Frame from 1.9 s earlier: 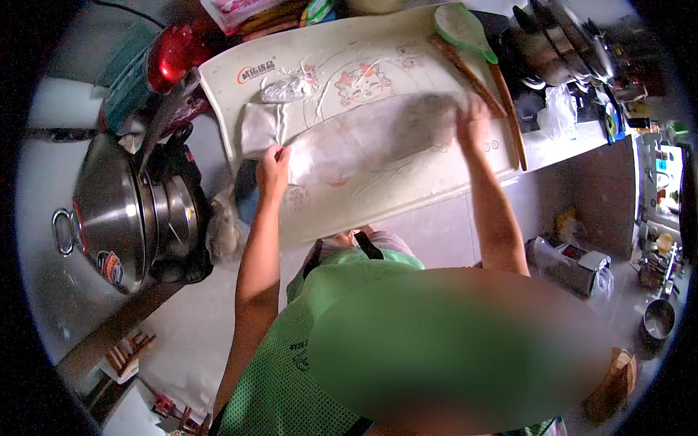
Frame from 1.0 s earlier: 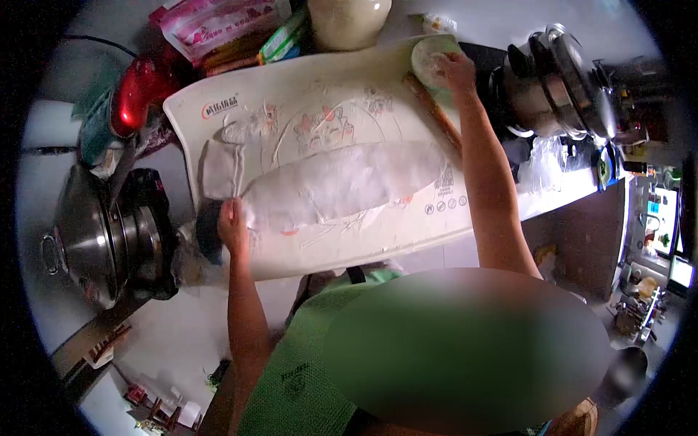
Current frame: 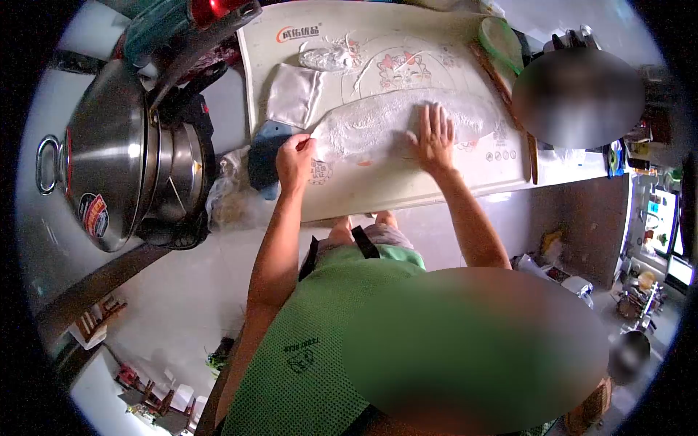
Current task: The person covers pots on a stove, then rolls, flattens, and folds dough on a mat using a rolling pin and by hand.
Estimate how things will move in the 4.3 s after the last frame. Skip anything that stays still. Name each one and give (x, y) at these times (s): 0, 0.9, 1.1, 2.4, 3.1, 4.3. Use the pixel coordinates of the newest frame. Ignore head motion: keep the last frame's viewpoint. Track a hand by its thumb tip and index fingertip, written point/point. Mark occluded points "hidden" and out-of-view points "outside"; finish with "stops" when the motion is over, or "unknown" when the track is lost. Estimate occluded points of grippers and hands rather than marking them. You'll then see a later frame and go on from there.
long flat dough sheet: (398, 121) (414, 117) (411, 118) (401, 124) stops
folded square dough piece: (293, 95) (293, 95) (293, 95) (291, 86) (409, 52) (409, 54)
small floured dough lump: (326, 58) (326, 58) (326, 58) (325, 61) (460, 57) (460, 57)
blue dough scraper: (265, 158) (265, 158) (265, 158) (265, 158) (265, 158) (304, 132)
left hand: (312, 140)/(307, 138) (425, 149)/(408, 113) (415, 140)/(403, 105) (302, 99)/(277, 81) (404, 47)/(394, 37) (297, 140)/(284, 130)
right hand: (407, 131)/(428, 105) (471, 121)/(493, 104) (422, 117)/(435, 91) (353, 73)/(346, 55) (444, 85)/(445, 69) (334, 134)/(318, 99)

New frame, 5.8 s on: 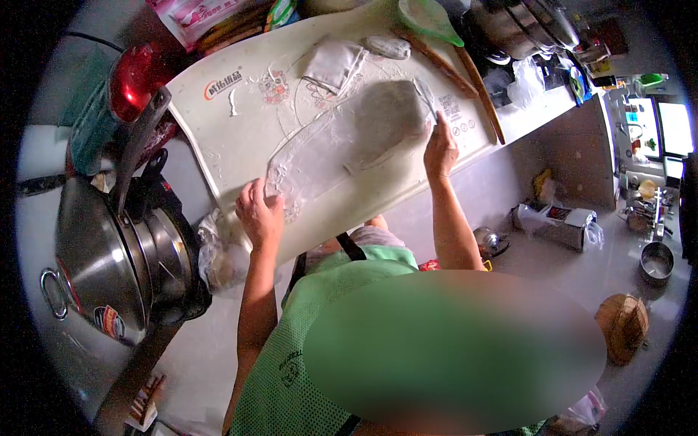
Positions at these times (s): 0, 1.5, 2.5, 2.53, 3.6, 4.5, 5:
long flat dough sheet: (349, 137) (346, 135) (341, 139) (339, 140) (343, 140) (334, 143) (325, 160)
blue dough scraper: (426, 101) (462, 108) stops
left hand: (277, 197)/(257, 180) (341, 163)/(302, 143) (326, 157)/(298, 137) (328, 156)/(300, 137) (337, 173)/(305, 146) (305, 169)/(269, 156) (241, 143)/(233, 147)
right hand: (436, 127)/(440, 114) (411, 91)/(417, 74) (336, 162)/(328, 128) (347, 153)/(342, 117) (374, 147)/(369, 114) (364, 126)/(358, 94) (321, 119)/(302, 99)

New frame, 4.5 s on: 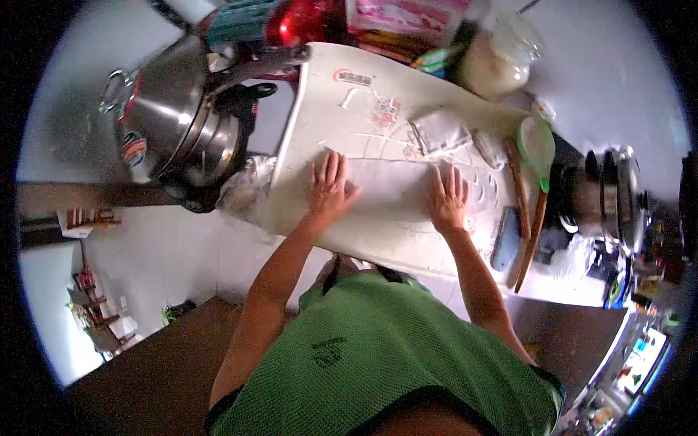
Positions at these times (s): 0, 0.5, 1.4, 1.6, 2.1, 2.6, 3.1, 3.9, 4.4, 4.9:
long flat dough sheet: (393, 189) (376, 194) (376, 194) (376, 194) (376, 194) (376, 194) (376, 194) (423, 192) (432, 190) (453, 197)
steel wok with domed lid: (164, 111) (164, 111) (155, 125) (154, 131) (166, 115) stops
steel pot with black handle: (214, 146) (214, 146) (212, 157) (207, 159) (219, 145) stops
left hand: (358, 189)/(342, 157) (332, 131)/(324, 128) (296, 190)/(289, 178) (303, 202)/(293, 189) (292, 212)/(282, 203) (283, 193)/(275, 184) (337, 154)/(339, 147) (413, 171)/(412, 164) (457, 164)/(453, 152) (470, 152)/(464, 163)
right hand: (425, 195)/(440, 169) (399, 164)/(399, 138) (278, 133)/(273, 124) (254, 183)/(249, 172) (204, 223)/(207, 221) (189, 221)/(194, 217) (420, 150)/(417, 147) (490, 193)/(503, 193) (495, 187)/(496, 187) (520, 174)/(520, 171)

